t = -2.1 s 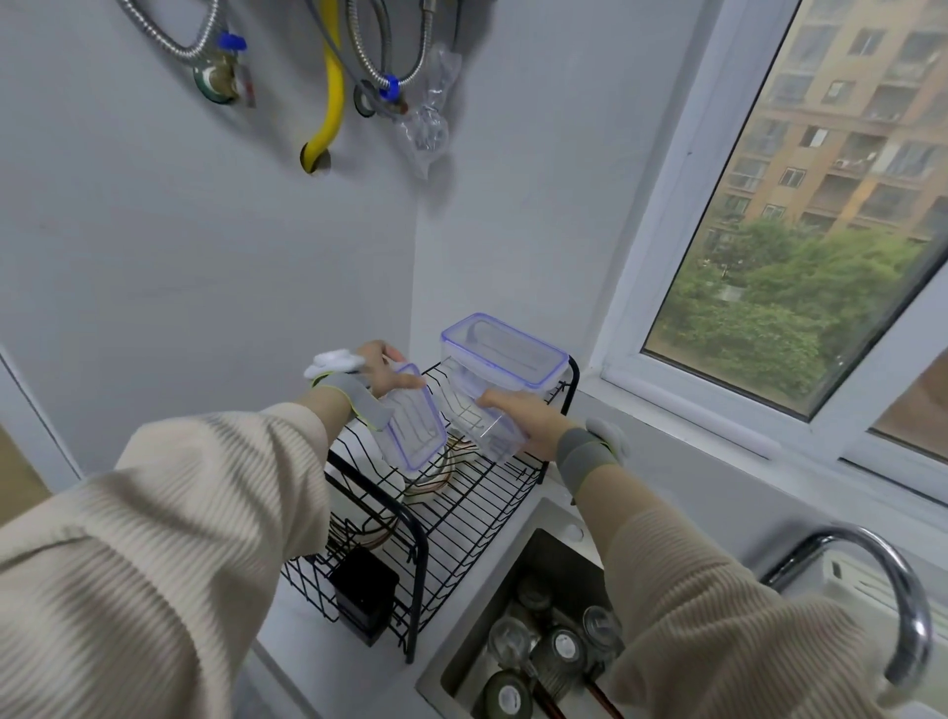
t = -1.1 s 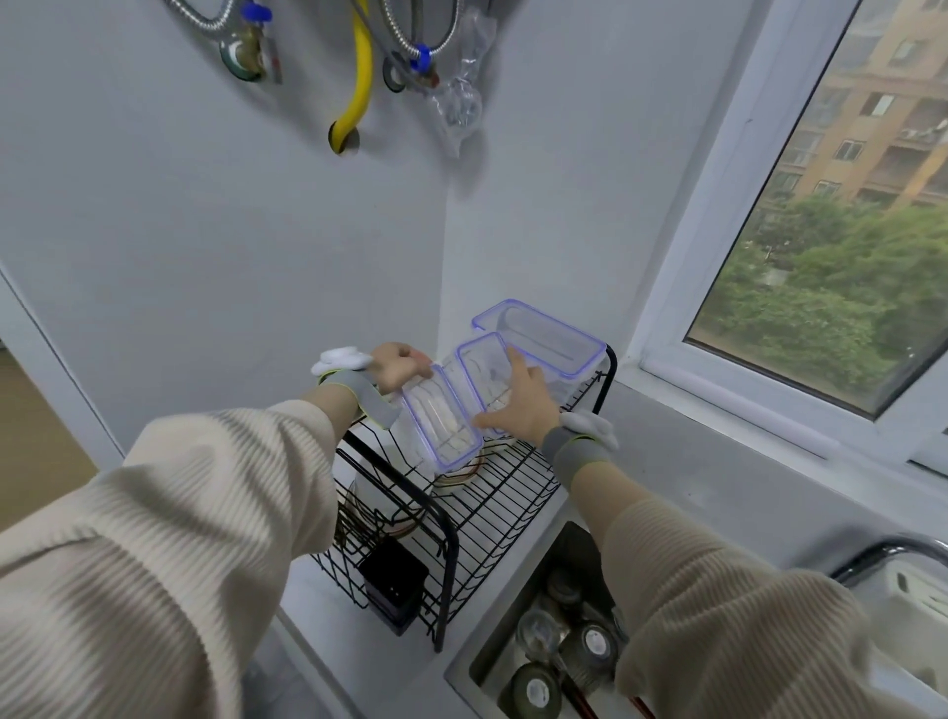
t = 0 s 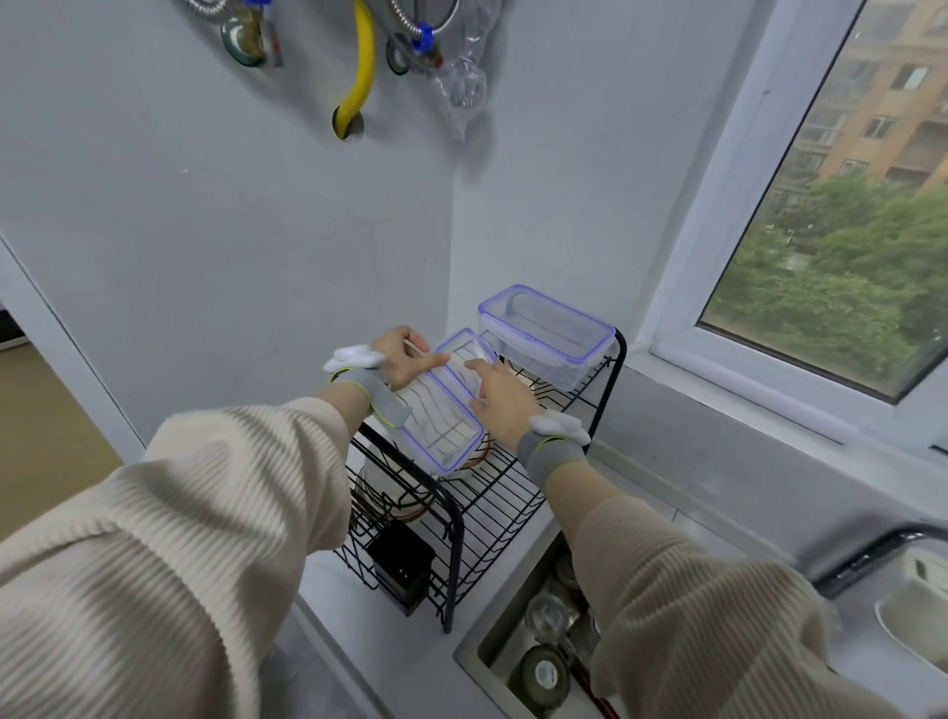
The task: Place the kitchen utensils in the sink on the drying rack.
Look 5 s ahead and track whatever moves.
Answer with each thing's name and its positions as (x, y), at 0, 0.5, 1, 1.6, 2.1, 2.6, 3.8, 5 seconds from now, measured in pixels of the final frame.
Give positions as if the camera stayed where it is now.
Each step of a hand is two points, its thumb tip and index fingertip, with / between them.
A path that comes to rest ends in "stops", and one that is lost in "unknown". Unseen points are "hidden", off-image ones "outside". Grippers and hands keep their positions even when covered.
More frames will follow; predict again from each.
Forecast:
left hand: (451, 353)/(424, 352) (445, 313)/(444, 327) (599, 360)/(582, 379) (681, 586)/(660, 604) outside outside outside outside
right hand: (476, 398)/(468, 361) (511, 400)/(499, 380) (605, 446)/(598, 431) (722, 705)/(715, 692) outside outside outside outside

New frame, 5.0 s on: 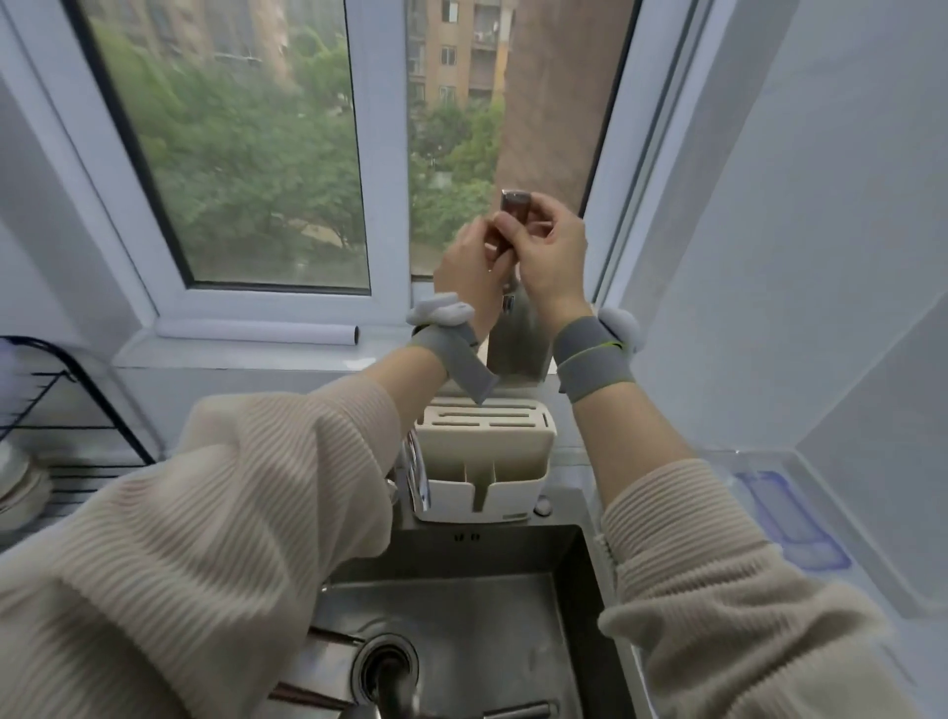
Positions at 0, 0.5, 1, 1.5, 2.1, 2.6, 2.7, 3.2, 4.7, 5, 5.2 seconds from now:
cleaver with wooden handle: (517, 311) (493, 334) (479, 339) (460, 381) (449, 394) stops
steel ladle: (393, 689) (393, 689) (393, 689) (393, 689) (393, 689) (393, 689) (393, 689) outside hidden (405, 709) (410, 689)
left hand: (507, 248)/(498, 245) (481, 278)/(475, 272) (470, 286)/(464, 280) (455, 359)/(458, 351) (467, 337)/(477, 317) (546, 466)/(556, 464) (530, 514)/(541, 513) (413, 693)/(417, 682) unknown
right hand: (497, 217)/(509, 204) (472, 251)/(484, 239) (458, 259)/(472, 250) (448, 344)/(457, 334) (480, 350)/(469, 352) (535, 509)/(522, 509) (533, 551)/(519, 549) outside/(489, 711) unknown

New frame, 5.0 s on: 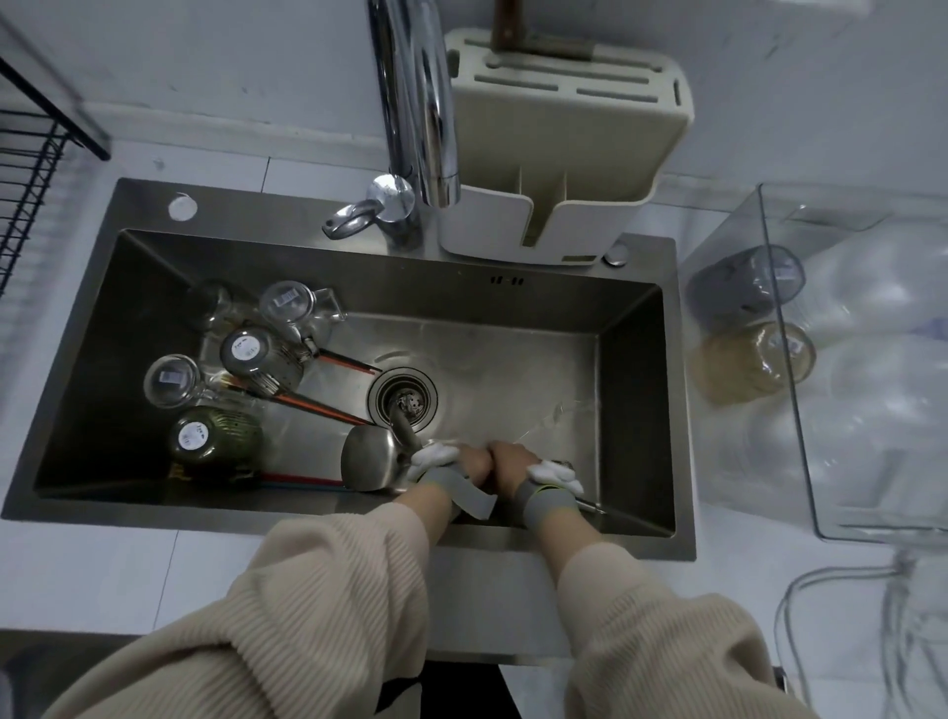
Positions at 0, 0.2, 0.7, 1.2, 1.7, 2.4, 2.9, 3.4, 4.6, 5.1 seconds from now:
steel ladle: (419, 445) (425, 430) (486, 367) (645, 263) outside (803, 119) (772, 133) (798, 123) stops
steel spatula: (378, 460) (378, 460) (378, 460) (378, 460) (378, 460) (378, 460) (378, 460) (378, 460) (421, 407) (556, 344)
right hand: (480, 475)/(486, 466) (490, 456)/(490, 454) (528, 403)/(522, 415) (608, 352)/(599, 347) outside/(817, 10) (730, 162)/(716, 173) (669, 187)/(667, 200) (518, 399)/(515, 391) (486, 450)/(492, 451) (545, 409)/(537, 403)

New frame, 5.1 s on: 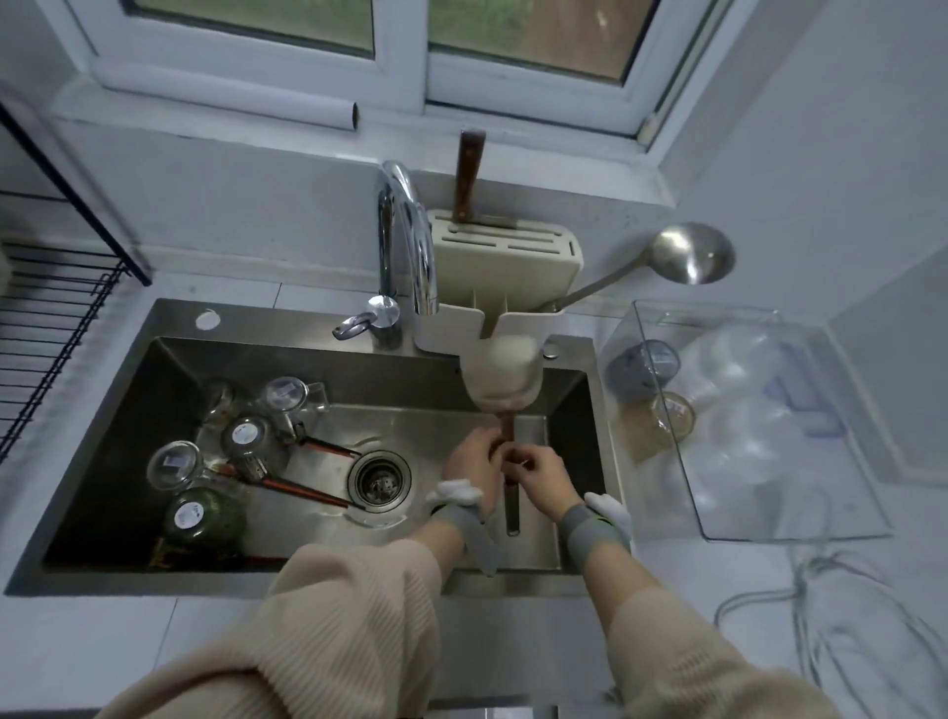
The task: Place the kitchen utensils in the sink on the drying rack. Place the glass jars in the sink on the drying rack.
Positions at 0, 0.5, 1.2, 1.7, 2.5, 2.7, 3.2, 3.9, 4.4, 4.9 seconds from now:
steel spatula: (505, 408) (608, 239) (497, 100) (421, 174) (409, 160) (363, 254) stops
grey ribbed glass mug: (253, 443) (253, 443) (253, 443) (253, 443) (253, 443) (253, 443) (253, 443) (249, 441) (253, 453) (210, 396)
green ribbed glass mug: (203, 520) (203, 520) (203, 520) (203, 520) (203, 520) (203, 520) (203, 520) (187, 513) (152, 527) (127, 522)
left hand: (506, 445)/(510, 448) (554, 281)/(555, 284) (508, 246)/(489, 196) (478, 278)/(447, 249) (456, 323)/(451, 308) (435, 362)/(433, 341) (363, 489)/(367, 491) (224, 490)/(215, 474) (205, 495)/(192, 470) (214, 449)/(149, 417)
right hand: (503, 467)/(496, 463) (540, 311)/(531, 306) (487, 209)/(482, 218) (456, 259)/(444, 261) (450, 310)/(441, 300) (446, 346)/(450, 313) (398, 502)/(389, 488) (238, 460)/(236, 410) (240, 466)/(231, 427) (159, 427)/(187, 356)

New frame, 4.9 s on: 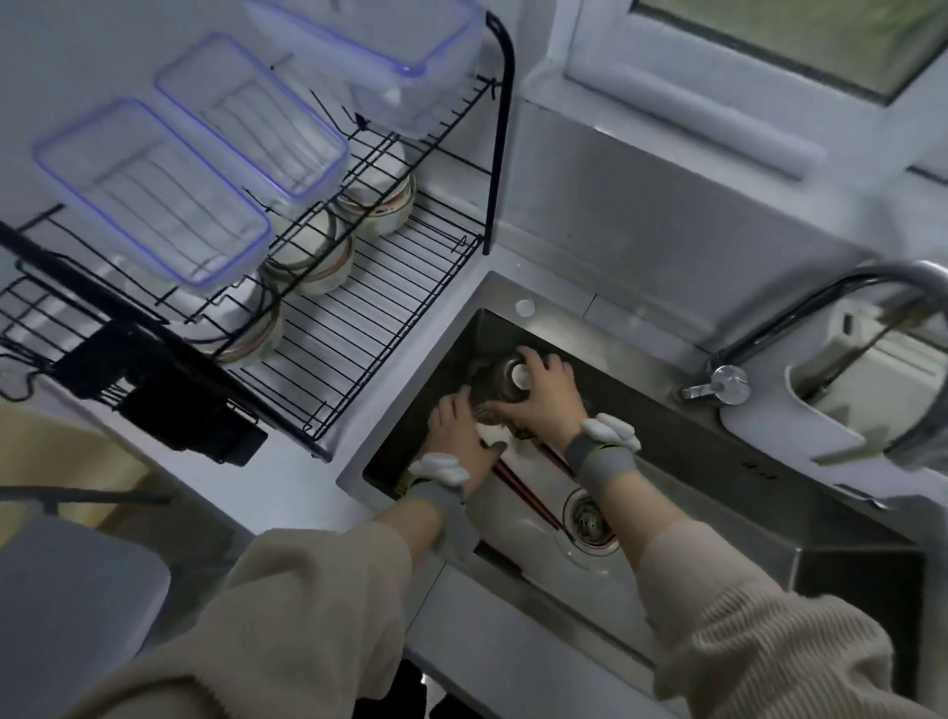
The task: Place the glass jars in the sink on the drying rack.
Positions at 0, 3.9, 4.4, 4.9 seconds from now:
grey ribbed glass mug: (511, 383) (292, 369) stops
green ribbed glass mug: (422, 467) (459, 477) (490, 397) (397, 268)
left hand: (505, 438)/(464, 382) (446, 475)/(435, 473) (442, 406)/(442, 415) (399, 349)/(388, 319)
right hand: (484, 404)/(518, 344) (455, 491)/(479, 456) (467, 401)/(511, 356) (380, 289)/(418, 218)

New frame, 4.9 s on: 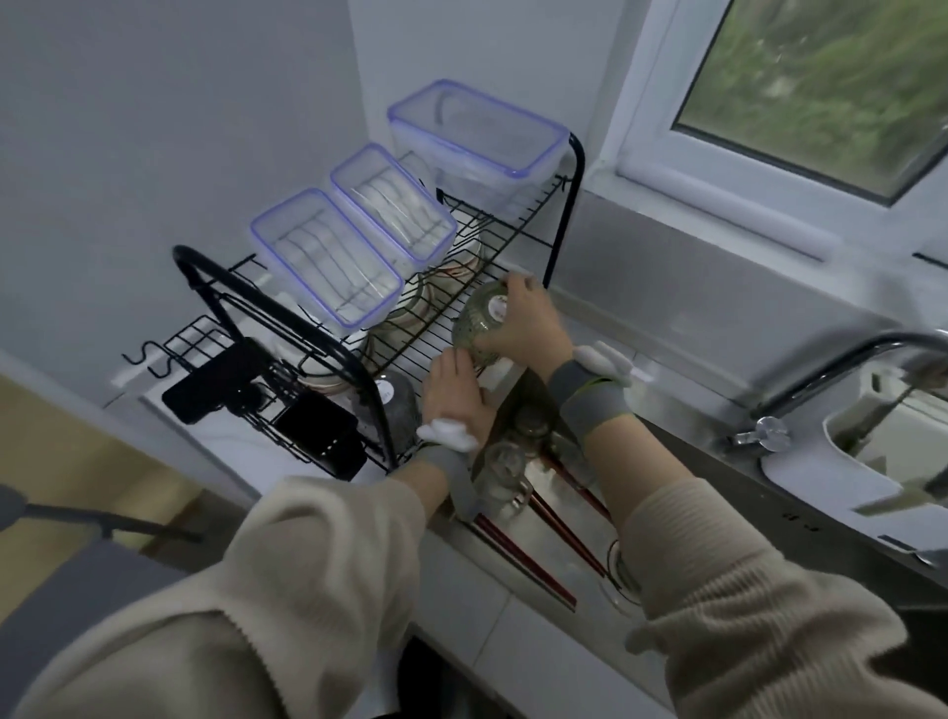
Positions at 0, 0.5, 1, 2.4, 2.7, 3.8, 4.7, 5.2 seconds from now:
green ribbed glass mug: (484, 322) (442, 332) (423, 347) (407, 359) (415, 360) stops
small clear glass mug: (505, 464) (505, 464) (505, 464) (505, 464) (505, 464) (512, 463) (551, 410) (549, 287)
left hand: (477, 390)/(467, 365) (460, 405)/(458, 375) (468, 414)/(471, 393) (469, 431)/(473, 413) (501, 465)/(513, 444) (497, 482)/(490, 437) (560, 419)/(533, 382) (547, 292)/(528, 249)
right hand: (473, 338)/(502, 282) (420, 349)/(455, 329) (402, 353)/(436, 328) (418, 331)/(428, 340) (505, 343)/(505, 341) (519, 485)/(527, 481) (574, 433)/(568, 432) (560, 303)/(565, 314)

